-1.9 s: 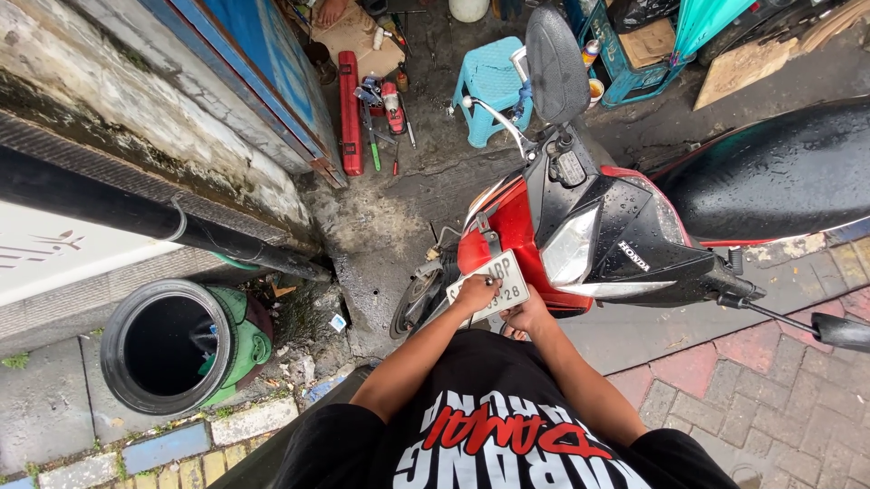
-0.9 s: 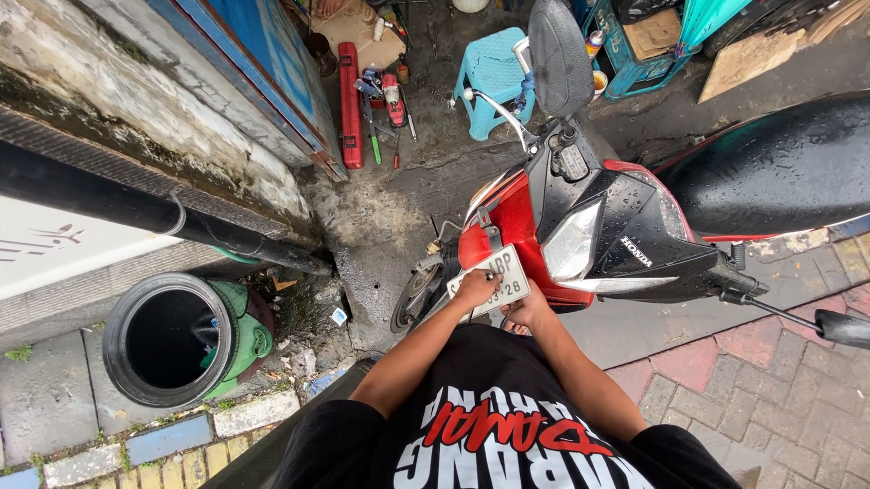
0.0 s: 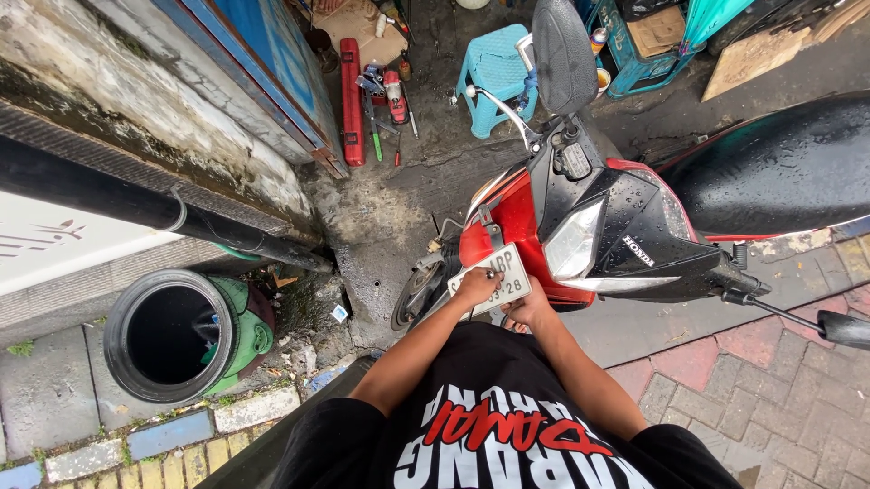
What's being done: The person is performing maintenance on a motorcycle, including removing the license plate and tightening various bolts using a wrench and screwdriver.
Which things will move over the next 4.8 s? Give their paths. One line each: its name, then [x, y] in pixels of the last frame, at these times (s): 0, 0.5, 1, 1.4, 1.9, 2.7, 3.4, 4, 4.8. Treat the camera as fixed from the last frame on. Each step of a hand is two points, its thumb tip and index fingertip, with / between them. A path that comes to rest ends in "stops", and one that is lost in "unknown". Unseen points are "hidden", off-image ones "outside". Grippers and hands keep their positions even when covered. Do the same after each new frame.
right hand: [513, 276]/[509, 280] [511, 275]/[508, 280] [512, 276]/[508, 280] [512, 275]/[508, 279] [511, 275]/[507, 280] [513, 282]/[508, 280] [516, 286]/[510, 283] [518, 289]/[515, 285] [527, 279]/[530, 291]

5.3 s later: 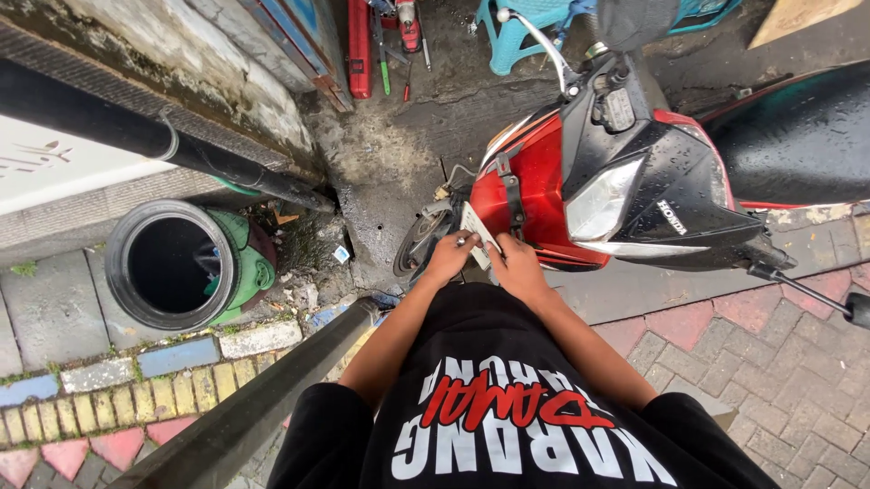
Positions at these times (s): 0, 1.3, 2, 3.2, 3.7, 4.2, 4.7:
white license plate: [478, 236] [359, 178] [396, 170] [387, 166] [399, 209] [414, 206] [405, 193]
left hand: [475, 235]/[481, 242] [348, 203]/[348, 215] [384, 203]/[387, 226] [364, 191]/[362, 207] [373, 229]/[375, 238] [388, 225]/[390, 227] [376, 219]/[373, 226]
right hand: [489, 244]/[497, 252] [397, 233]/[389, 214] [427, 179]/[429, 180] [379, 177]/[385, 168] [402, 234]/[406, 227] [416, 241]/[421, 235] [398, 212]/[392, 202]

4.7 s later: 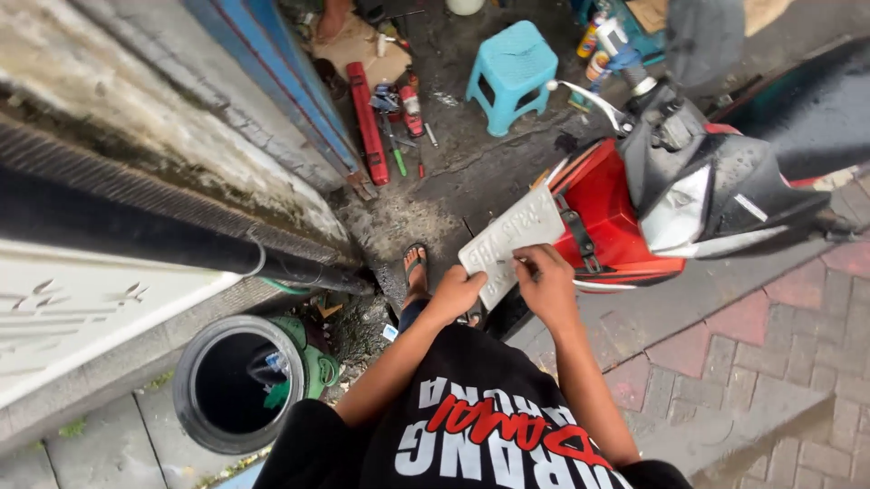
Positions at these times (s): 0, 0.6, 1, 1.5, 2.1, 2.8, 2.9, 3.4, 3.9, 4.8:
white license plate: [511, 246] [538, 225] [532, 249] [533, 260] [568, 284] [561, 334] [561, 338] [562, 318] [602, 300] [513, 261]
small metal wrench: hidden hidden hidden hidden hidden hidden hidden hidden [496, 268] [452, 269]
left hand: [483, 276]/[475, 285] [498, 264]/[492, 283] [494, 246]/[514, 245] [524, 256]/[535, 269] [564, 281]/[558, 295] [563, 322]/[556, 333] [565, 323]/[554, 341] [569, 307]/[566, 326] [510, 235]/[504, 256] [461, 238]/[455, 253]
right hand: [519, 262]/[515, 254] [534, 250]/[533, 243] [531, 261]/[529, 256] [547, 268]/[548, 260] [601, 264]/[580, 268] [627, 302]/[611, 298] [627, 304]/[609, 301] [629, 290]/[615, 285] [668, 273]/[651, 276] [563, 220]/[554, 229]

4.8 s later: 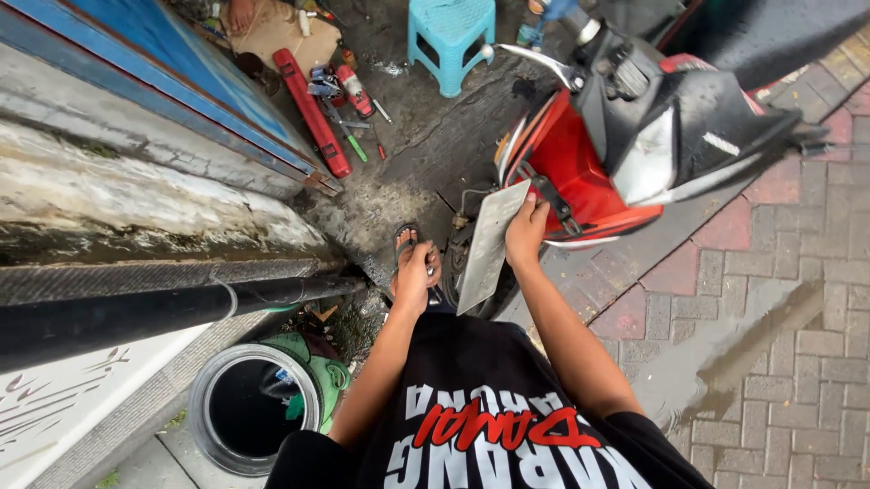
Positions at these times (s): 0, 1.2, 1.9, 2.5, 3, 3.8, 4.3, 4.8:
white license plate: [492, 246] [448, 176] [433, 186] [411, 136] [413, 144] [405, 107] stops
small metal wrench: [431, 276] [324, 108] [335, 129] [342, 144] hidden hidden [351, 159] [391, 168]
left hand: [432, 240]/[430, 259] [328, 93]/[326, 100] [364, 133]/[367, 137] [363, 96]/[366, 101] [379, 106]/[380, 109] [354, 111]/[357, 118] [366, 114]/[370, 124] [399, 127]/[409, 124]
right hand: [533, 195]/[526, 205] [453, 79]/[452, 95] [444, 98]/[443, 111] [447, 139]/[443, 152] [443, 170]/[440, 182] [432, 166]/[429, 179] [414, 153]/[411, 161] [405, 121]/[405, 122]

